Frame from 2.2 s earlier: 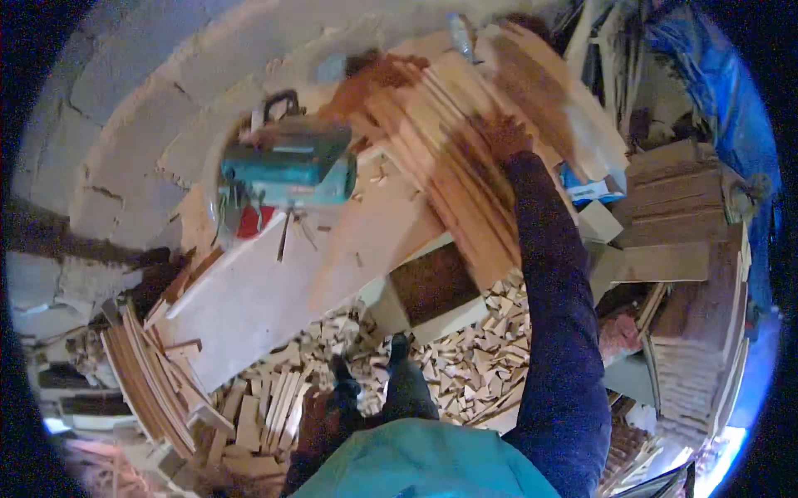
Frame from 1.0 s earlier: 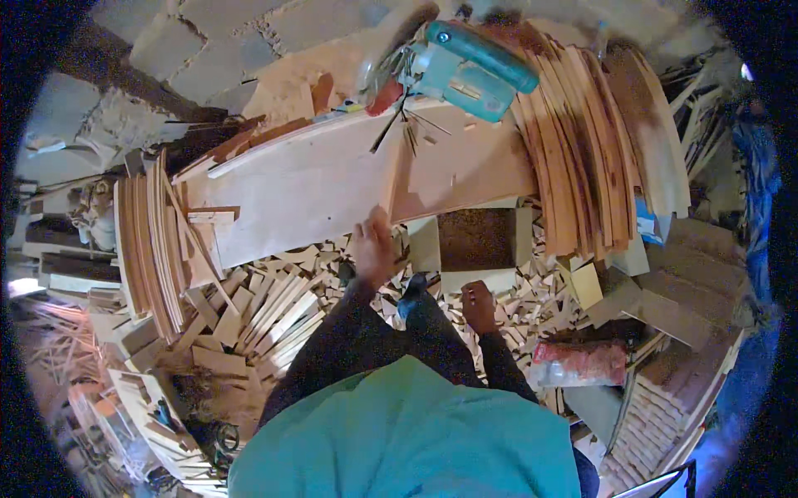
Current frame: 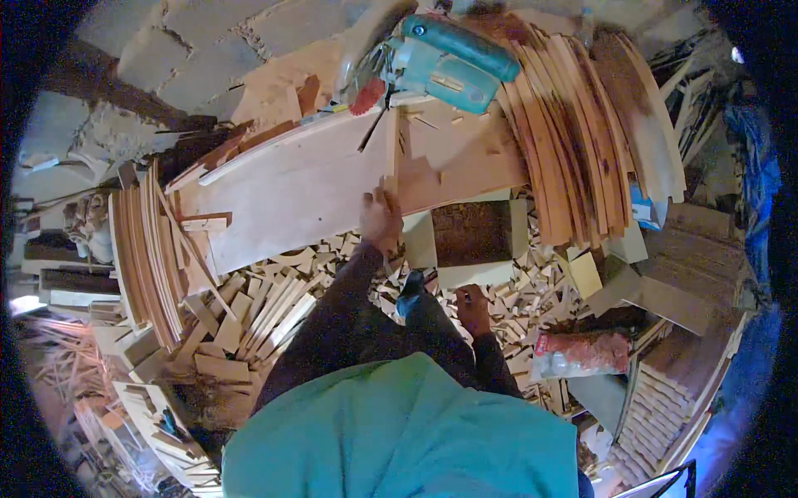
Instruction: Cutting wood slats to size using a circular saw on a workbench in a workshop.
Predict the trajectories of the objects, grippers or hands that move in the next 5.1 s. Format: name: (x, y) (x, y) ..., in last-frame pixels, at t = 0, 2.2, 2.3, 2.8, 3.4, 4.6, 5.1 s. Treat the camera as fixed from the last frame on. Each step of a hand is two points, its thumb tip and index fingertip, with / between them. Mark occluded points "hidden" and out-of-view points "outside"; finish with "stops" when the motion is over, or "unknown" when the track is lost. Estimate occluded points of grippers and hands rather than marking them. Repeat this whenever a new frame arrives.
short wooden block: (391, 159) (369, 149) (384, 149) (426, 150) (404, 159) (407, 153) (414, 144)
long wooden slat: hidden hidden hidden hidden (148, 253) (140, 238) (133, 259)
left hand: (397, 201)/(392, 189) (372, 182)/(365, 165) (372, 180)/(367, 149) (266, 282)/(254, 266) (179, 281)/(174, 280) (190, 265)/(186, 254) (169, 267)/(184, 238)
right hand: (458, 294)/(459, 293) (395, 197)/(397, 190) (393, 173)/(397, 167) (411, 169)/(412, 164) (409, 161)/(413, 154) (410, 164)/(406, 157) (407, 155)/(405, 151)

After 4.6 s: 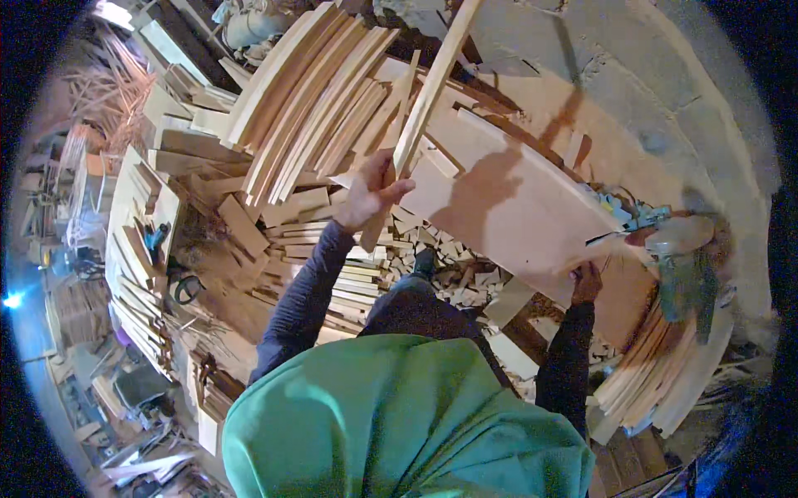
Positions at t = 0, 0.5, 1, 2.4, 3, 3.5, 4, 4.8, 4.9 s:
short wooden block: (586, 258) (592, 255) (564, 257) (582, 258) (577, 252) (575, 243) (584, 259) (580, 253) (589, 264)
long wooden slat: (421, 112) (461, 177) (569, 174) (586, 174) (543, 162) stops
long wooden slat: hidden hidden hidden hidden (324, 104) (305, 108) (356, 98) (438, 183) (458, 187)
left hand: (409, 181)/(407, 163) (416, 175)/(457, 169) (420, 160)/(424, 151) (507, 159)/(507, 141) (332, 139)/(319, 129) (302, 136)/(295, 128) (333, 143)/(329, 139) (426, 182)/(439, 189) (440, 191)/(450, 194)
right hand: (580, 266)/(583, 260) (582, 256)/(582, 251) (578, 262)/(579, 259) (573, 266)/(580, 260) (578, 263)/(587, 253) (573, 252)/(581, 241) (581, 265)/(592, 255) (583, 258)/(587, 248) (586, 270)/(590, 260)

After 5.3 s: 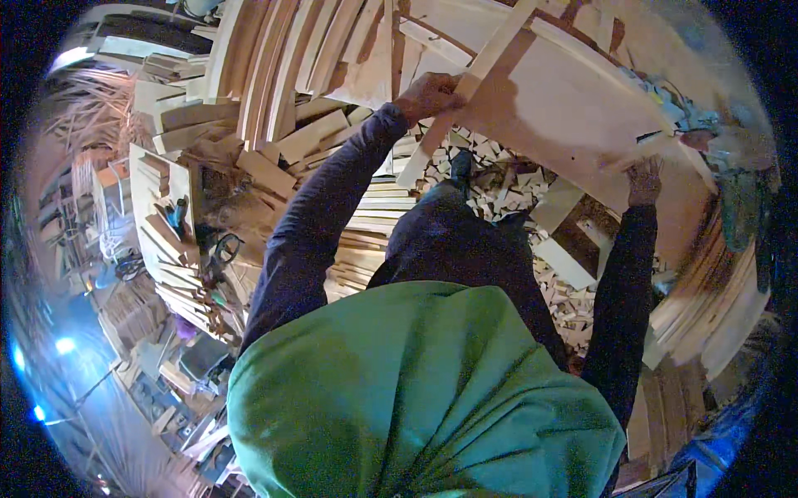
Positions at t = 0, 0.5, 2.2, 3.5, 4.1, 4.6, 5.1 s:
long wooden slat: (471, 82) (475, 78) outside (544, 55) (564, 53) stops
long wooden slat: hidden hidden hidden hidden (298, 29) (302, 28) (384, 42)
long wooden slat: hidden hidden hidden hidden (308, 25) (310, 26) (392, 28)
left hand: (468, 103)/(467, 97) (463, 109)/(452, 99) (443, 1)/(476, 2) (525, 46)/(524, 35) (292, 59)/(286, 49) (304, 58)/(289, 58) (388, 82)/(362, 61)
right hand: (632, 170)/(636, 162) (631, 166)/(640, 156) (627, 167)/(634, 160) (618, 161)/(627, 150) (626, 166)/(629, 156) (636, 173)/(646, 162) (631, 162)/(640, 154)

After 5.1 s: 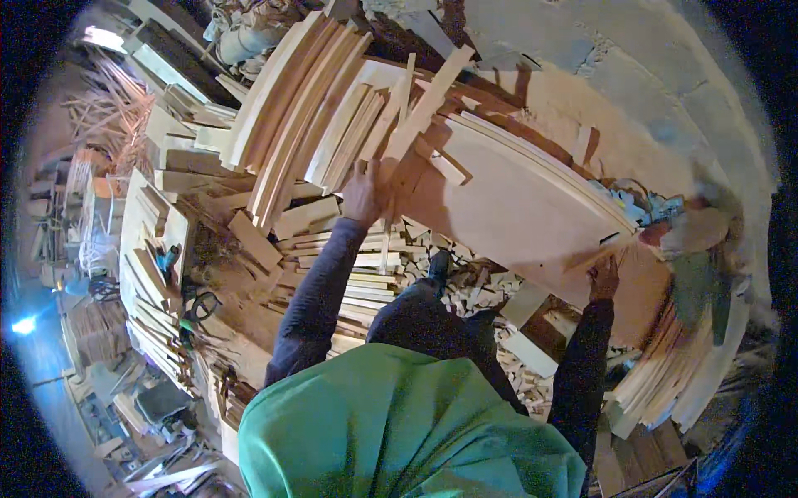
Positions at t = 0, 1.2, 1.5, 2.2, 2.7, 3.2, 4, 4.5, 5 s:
long wooden slat: (397, 147) (360, 166) (388, 140) (487, 119) (539, 184) (545, 182) (539, 171) stops
long wooden slat: (407, 137) (432, 131) (432, 131) (432, 131) (432, 131) (432, 131) (400, 133) (367, 157) (367, 157)
left hand: (393, 186)/(374, 162) (356, 160)/(369, 153) (395, 139)/(405, 132) (432, 140)/(446, 130) (485, 166)/(501, 162) (517, 167)/(523, 155) (399, 127)/(389, 120) (372, 130)/(369, 127) (388, 137)/(376, 117)

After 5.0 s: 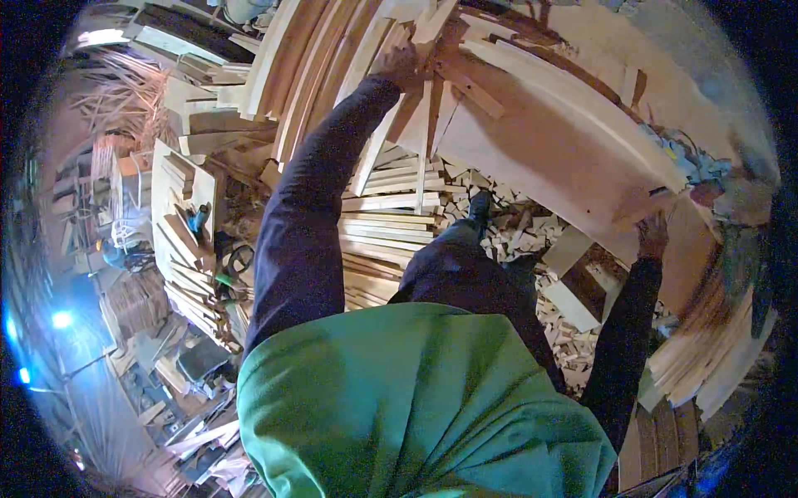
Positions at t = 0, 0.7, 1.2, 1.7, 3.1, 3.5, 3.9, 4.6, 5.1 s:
long wooden slat: (401, 90) (401, 90) (403, 54) (541, 79) (599, 114) (624, 128) (638, 138) (654, 149) (657, 153)
left hand: (425, 72)/(411, 52) (373, 49)/(376, 44) (407, 70)/(385, 56) (439, 89)/(449, 77) (577, 116)/(580, 97) (592, 120)/(613, 113) (595, 126)/(618, 119) (592, 121)/(620, 118) (594, 122)/(613, 114)
right hand: (655, 218)/(661, 207) (645, 208)/(655, 198) (637, 215)/(646, 203) (634, 203)/(642, 192) (640, 212)/(651, 205) (628, 210)/(643, 201) (635, 205)/(653, 198) (629, 197)/(646, 191) (632, 201)/(651, 196)

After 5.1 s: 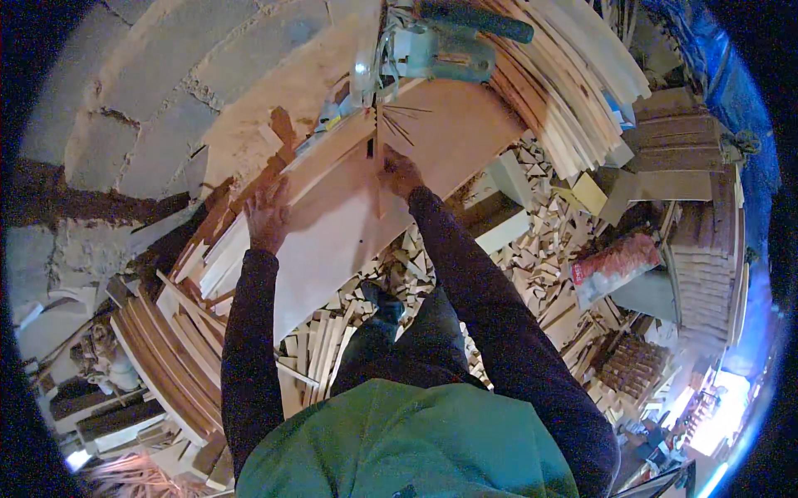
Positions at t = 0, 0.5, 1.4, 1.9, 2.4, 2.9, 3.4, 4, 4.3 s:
short wooden block: (379, 166) (379, 168) (381, 166) (400, 160) (443, 136) stops
long wooden slat: (282, 190) (283, 195) (289, 186) stops
left hand: (286, 204)/(283, 181) (285, 204)/(283, 180) (309, 186)/(289, 157) (317, 182)/(295, 153) (312, 186)/(290, 159) (319, 179)/(295, 151) stops
right hand: (379, 170)/(380, 145) (380, 170)/(381, 146) (382, 171)/(382, 149) (401, 170)/(403, 158) (466, 138)/(477, 126) (441, 5)/outside (430, 1)/(438, 5) (437, 1)/(454, 6) (443, 19)/(437, 13)

